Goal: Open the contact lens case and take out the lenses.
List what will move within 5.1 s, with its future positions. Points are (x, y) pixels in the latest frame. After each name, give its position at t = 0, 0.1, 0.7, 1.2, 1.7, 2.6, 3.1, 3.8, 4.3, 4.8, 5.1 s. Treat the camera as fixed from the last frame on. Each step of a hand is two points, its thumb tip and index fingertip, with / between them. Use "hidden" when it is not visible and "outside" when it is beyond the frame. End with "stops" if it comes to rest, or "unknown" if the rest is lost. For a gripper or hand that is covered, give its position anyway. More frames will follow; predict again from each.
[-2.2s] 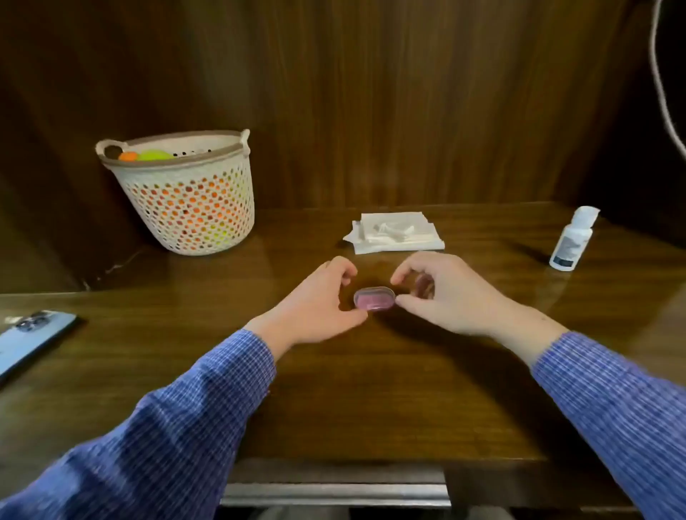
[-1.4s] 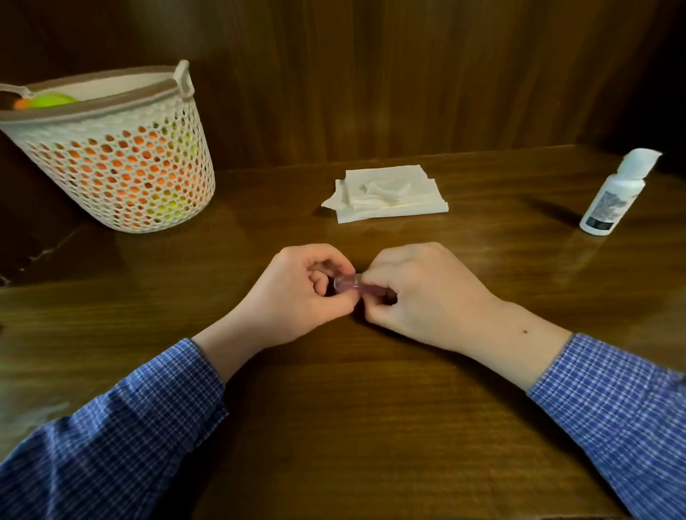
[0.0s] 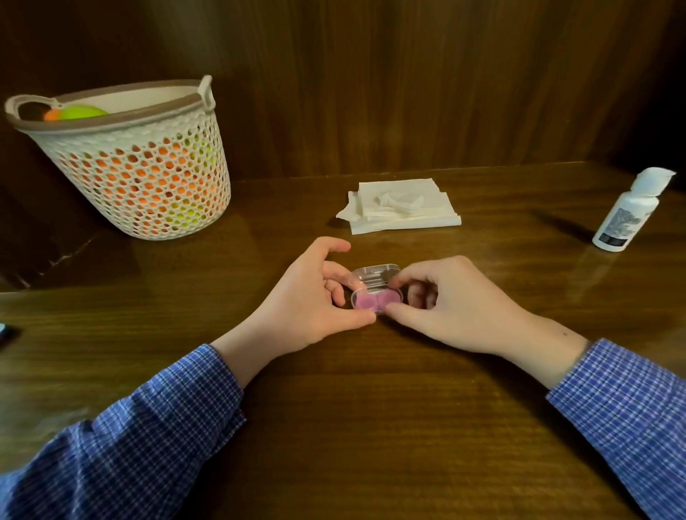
clear two-well contact lens case: (377, 303) (378, 302) (376, 301) (381, 292) (392, 321) stops
pink round cap: (388, 299) (388, 298) (388, 298) (392, 291) (403, 320) stops
pink round cap: (366, 301) (366, 300) (364, 299) (369, 289) (380, 317) (379, 316) (378, 317) (381, 320) stops
left hand: (376, 315)/(353, 241) (378, 314)/(354, 243) (378, 314)/(356, 242) (372, 308)/(361, 271) (359, 298)/(362, 272) (357, 290)/(363, 275) (389, 323)/(394, 314) (386, 325)/(392, 319) stops
right hand: (380, 304)/(378, 290) (378, 302)/(379, 291) (381, 299)/(385, 294) (388, 291)/(389, 280) (395, 305)/(397, 307) (387, 284)/(374, 277) (388, 324)/(395, 314) (384, 331)/(393, 325) (392, 332)/(387, 325) (394, 329)/(387, 298) (388, 329)/(388, 298)

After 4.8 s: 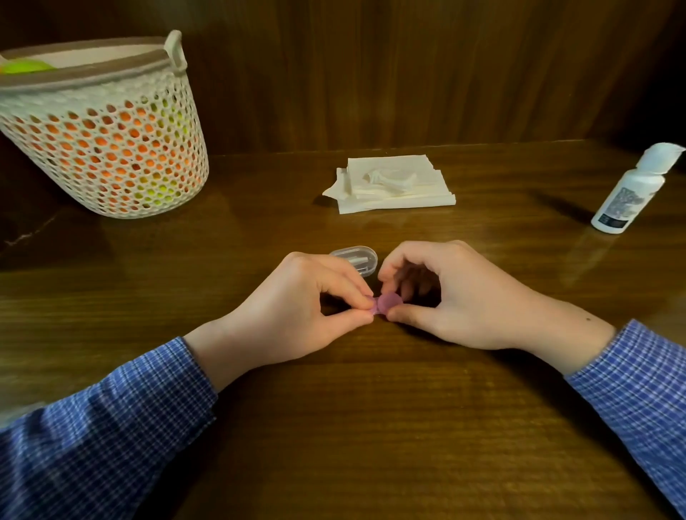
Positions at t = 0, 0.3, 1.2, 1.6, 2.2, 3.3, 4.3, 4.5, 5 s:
pink round cap: (389, 302) (389, 302) (388, 301) (386, 302) (388, 303) (388, 305) (389, 305) (389, 303) (403, 267)
right hand: (382, 315)/(375, 282) (376, 316)/(376, 282) (383, 313)/(377, 280) (375, 316)/(372, 284) (374, 318)/(379, 287) (369, 321)/(380, 287) (380, 313)/(375, 285) (374, 315)/(379, 282) (406, 272)/(384, 262)

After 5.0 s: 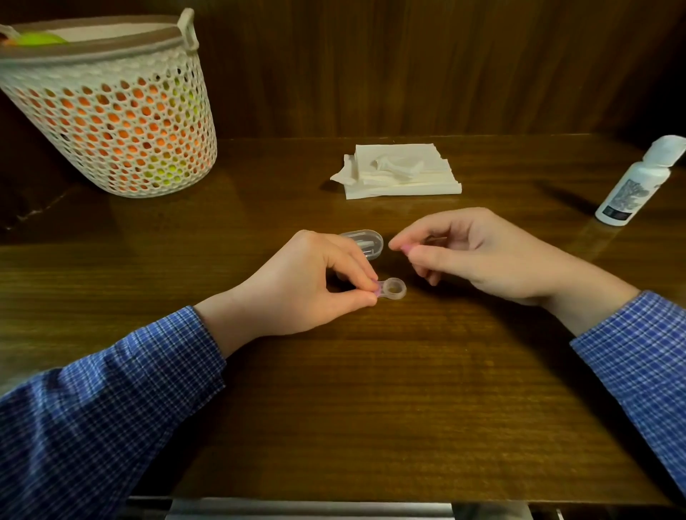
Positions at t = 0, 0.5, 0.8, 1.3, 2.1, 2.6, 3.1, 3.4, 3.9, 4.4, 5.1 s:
pink round cap: (409, 249) (424, 254) stops
pink round cap: (375, 288) (375, 289) (375, 288) (370, 290) (393, 296) (395, 289) stops
left hand: (374, 293)/(383, 285) (375, 294)/(382, 286) (376, 294)/(383, 287) (383, 297)/(392, 258) (384, 296)/(389, 218) (382, 296)/(388, 224) (380, 294)/(381, 245) stops
right hand: (411, 254)/(390, 244) (416, 258)/(417, 247) (419, 258)/(414, 223) (392, 300)/(378, 250) (382, 305)/(373, 253) (383, 301)/(377, 261) (377, 302)/(382, 292) (380, 306)/(382, 297) (381, 299)/(379, 288) (384, 300)/(378, 262) (381, 303)/(374, 265)

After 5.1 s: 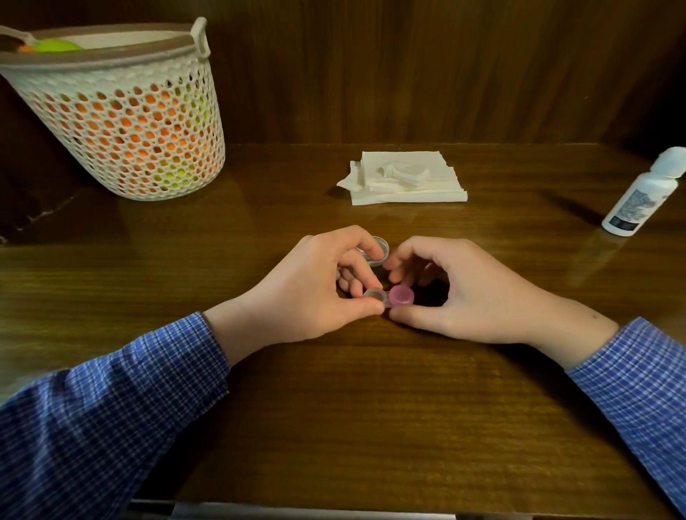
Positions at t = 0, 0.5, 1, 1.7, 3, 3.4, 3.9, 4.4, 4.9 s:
clear two-well contact lens case: (388, 298) (387, 298) (388, 297) (388, 298) (390, 298) (390, 297) (391, 299) (379, 283) (13, 403)
pink round cap: (401, 295) (401, 294) (400, 294) (401, 293) (465, 248) (452, 266) stops
left hand: (386, 302)/(385, 253) (386, 301)/(385, 253) (386, 302)/(385, 253) (387, 302)/(386, 253) (387, 302)/(388, 254) (387, 301)/(388, 254) (387, 303)/(389, 254) (376, 291)/(372, 228) outside/(10, 293)
right hand: (387, 309)/(380, 271) (385, 307)/(381, 266) (387, 308)/(380, 272) (385, 309)/(378, 270) (458, 255)/(455, 236) (454, 271)/(444, 232) (393, 316)/(381, 261) (380, 295)/(379, 220) outside

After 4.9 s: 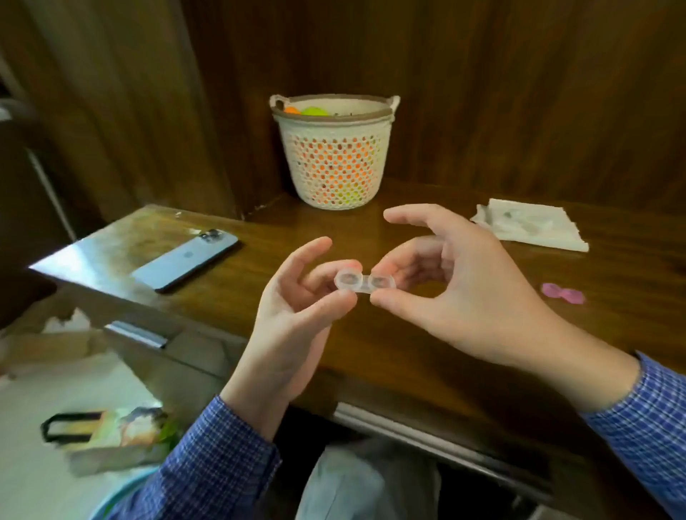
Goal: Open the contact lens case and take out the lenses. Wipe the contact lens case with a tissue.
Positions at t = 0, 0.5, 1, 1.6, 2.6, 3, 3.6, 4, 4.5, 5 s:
clear two-well contact lens case: (364, 282) (104, 400) outside (96, 488) (118, 360) (475, 284) (565, 300) (543, 319) (535, 317) (535, 317)
small white tissue: (525, 222) (525, 222) (525, 222) (525, 222) (525, 222) (525, 222) (525, 222) (525, 222) (525, 222) (539, 206)
left hand: (364, 293)/(337, 239) (88, 418)/(127, 359) (4, 499)/outside (81, 502)/(94, 464) (117, 368)/(122, 332) (474, 293)/(466, 262) (555, 308)/(555, 282) (538, 325)/(551, 277) (534, 310)/(541, 268) (523, 288)/(529, 266)
right hand: (363, 293)/(375, 209) (79, 435)/(118, 320) (44, 446)/(53, 386) (70, 451)/(68, 402) (201, 341)/(201, 301) (490, 313)/(509, 255) (574, 313)/(586, 267) (548, 329)/(549, 281) (549, 220)/(550, 208) (560, 199)/(553, 201)

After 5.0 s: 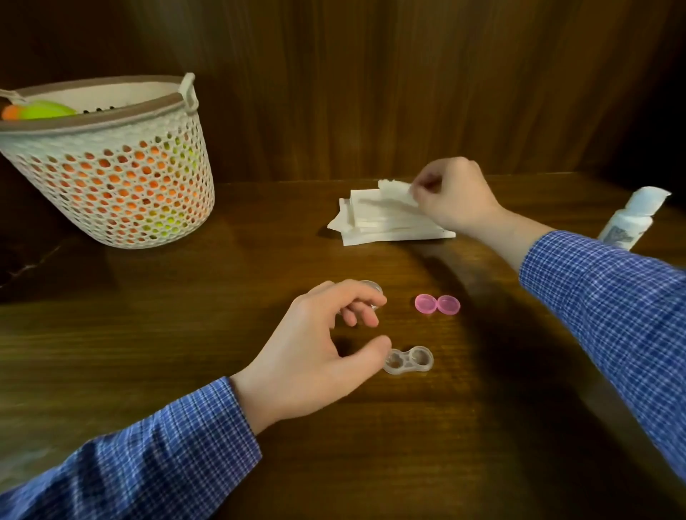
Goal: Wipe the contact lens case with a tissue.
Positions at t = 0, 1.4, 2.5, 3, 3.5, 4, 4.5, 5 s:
clear two-well contact lens case: (408, 360) (408, 360) (403, 362) (402, 360) (400, 342) (405, 320) (408, 321) (418, 330)
small white tissue: (400, 193) (420, 294) (450, 355) (446, 365) (444, 361) (451, 334) (473, 287) (443, 355)
left hand: (383, 336)/(389, 295) (399, 287)/(422, 292) (409, 371)/(411, 361) (403, 371)/(415, 351) (397, 354)/(413, 337) (410, 341)/(425, 326) (420, 331)/(435, 335) (423, 328)/(441, 341)
right hand: (416, 184)/(411, 186) (447, 335)/(425, 304) (433, 371)/(415, 368) (430, 381)/(413, 372) (425, 374)/(405, 356) (427, 350)/(422, 353) (454, 316)/(441, 307) (426, 349)/(408, 339)

